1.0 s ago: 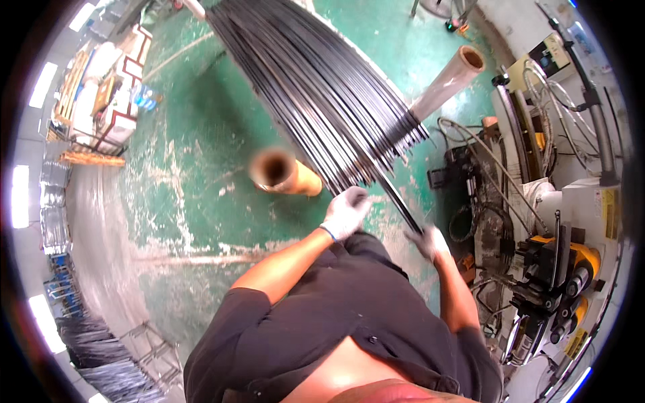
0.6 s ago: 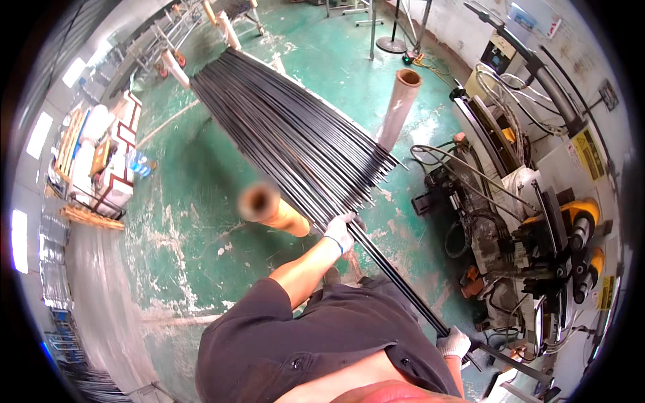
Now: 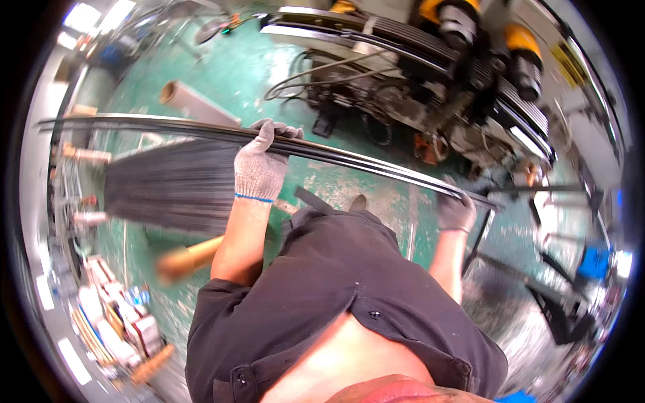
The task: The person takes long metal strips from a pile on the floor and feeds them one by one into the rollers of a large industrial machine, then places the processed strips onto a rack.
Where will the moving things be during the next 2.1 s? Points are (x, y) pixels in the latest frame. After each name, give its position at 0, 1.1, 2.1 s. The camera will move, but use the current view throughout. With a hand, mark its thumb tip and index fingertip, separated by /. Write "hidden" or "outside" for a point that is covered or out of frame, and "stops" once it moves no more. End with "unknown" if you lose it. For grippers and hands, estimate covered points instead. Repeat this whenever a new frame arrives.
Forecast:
bundle of long black metal strips: (294, 148) (395, 41) (405, 46)
left hand: (265, 123)/(271, 123) (316, 6)/(329, 11) (314, 10)/(326, 10)
right hand: (465, 192)/(458, 182) (465, 74)/(463, 76) (460, 79)/(458, 75)

